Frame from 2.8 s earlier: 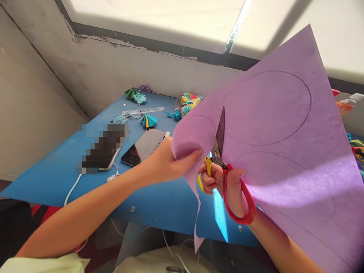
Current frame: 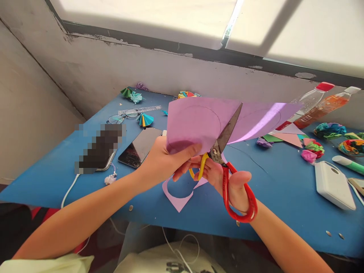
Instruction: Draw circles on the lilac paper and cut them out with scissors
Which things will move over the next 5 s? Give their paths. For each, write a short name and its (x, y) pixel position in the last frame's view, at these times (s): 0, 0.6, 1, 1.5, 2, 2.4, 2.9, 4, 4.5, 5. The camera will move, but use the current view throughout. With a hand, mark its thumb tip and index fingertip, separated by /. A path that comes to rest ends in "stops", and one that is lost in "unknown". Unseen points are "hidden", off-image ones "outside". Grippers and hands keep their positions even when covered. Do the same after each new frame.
scissors with red and yellow handles: hidden (221, 161) (220, 160) (218, 158) (218, 158) (219, 156) (225, 153) (210, 172) (207, 176) (208, 178)
lilac paper sheet with drawn circles: (208, 125) (209, 125) (208, 126) (206, 127) (204, 127) (203, 125) (205, 125) (178, 134) (176, 138) (178, 143)
left hand: (201, 145)/(181, 168) (201, 148)/(183, 170) (202, 148)/(183, 172) (201, 145)/(183, 165) (201, 149)/(182, 168) (199, 145)/(182, 166) (183, 136)/(180, 118) (195, 144)/(185, 164) (199, 150)/(194, 159) (206, 152)/(186, 183)

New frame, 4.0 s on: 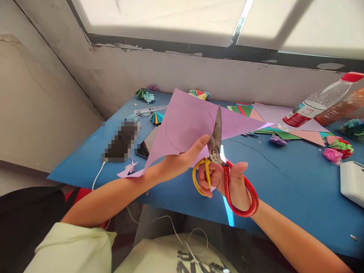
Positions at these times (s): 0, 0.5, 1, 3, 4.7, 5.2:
lilac paper sheet with drawn circles: (189, 127) (187, 131) (189, 134) (192, 133) stops
left hand: (205, 135)/(195, 154) (208, 141)/(203, 151) (215, 142)/(196, 170) (217, 145)/(193, 166) (214, 148)/(208, 165) (213, 147)/(191, 165)
right hand: (244, 162)/(201, 182) (245, 167)/(201, 182) (242, 175)/(187, 175) (250, 166)/(199, 178) (252, 163)/(207, 179) (251, 167)/(208, 177)

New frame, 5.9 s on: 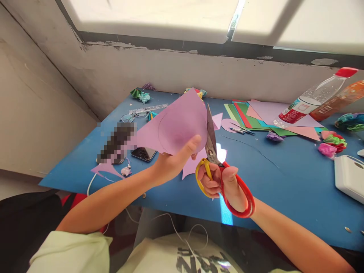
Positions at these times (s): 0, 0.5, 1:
lilac paper sheet with drawn circles: (180, 125) (189, 125) (198, 127)
left hand: (201, 137)/(192, 156) (200, 139)/(182, 154) (217, 148)/(197, 164)
right hand: (230, 166)/(202, 181) (239, 171)/(189, 173) (235, 175)/(188, 163)

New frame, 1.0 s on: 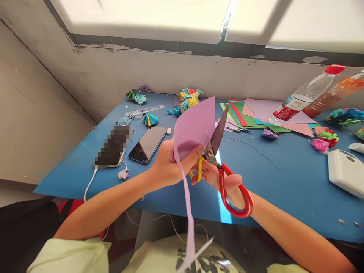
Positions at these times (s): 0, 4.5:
lilac paper sheet with drawn circles: (193, 127) (183, 125)
left hand: (212, 148)/(193, 165) (200, 149)/(183, 166)
right hand: (231, 174)/(185, 164) (226, 170)/(203, 175)

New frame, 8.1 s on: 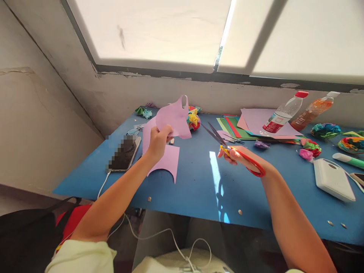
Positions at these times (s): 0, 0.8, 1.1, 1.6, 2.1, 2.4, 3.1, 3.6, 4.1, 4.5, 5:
lilac paper sheet with drawn circles: (169, 127) (187, 135) (189, 130) (185, 137) (184, 137) (184, 138) (186, 139) (189, 138) (190, 139) stops
left hand: (174, 132)/(162, 137) (188, 144)/(182, 145) (196, 141)/(192, 143) (200, 144)/(194, 148) (200, 145)/(198, 143) (200, 144)/(196, 146) (202, 145)/(191, 159) (204, 147)/(199, 151) (207, 148)/(200, 158) stops

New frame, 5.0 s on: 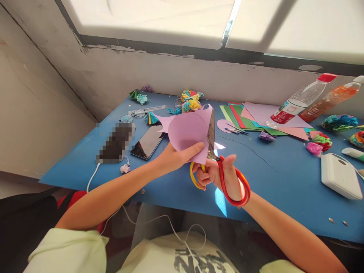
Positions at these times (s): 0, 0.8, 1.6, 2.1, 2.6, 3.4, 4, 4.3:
left hand: (208, 143)/(199, 155) (207, 145)/(201, 155) (205, 146)/(200, 151) (200, 133)/(194, 137) (202, 138)/(196, 146) (207, 141)/(197, 154) (207, 142)/(200, 150) (207, 142)/(198, 150)
right hand: (232, 153)/(195, 173) (240, 158)/(200, 175) (232, 158)/(203, 175) (227, 160)/(197, 172) (237, 154)/(191, 167) (237, 153)/(196, 170) (237, 154)/(196, 169) (230, 156)/(197, 170)

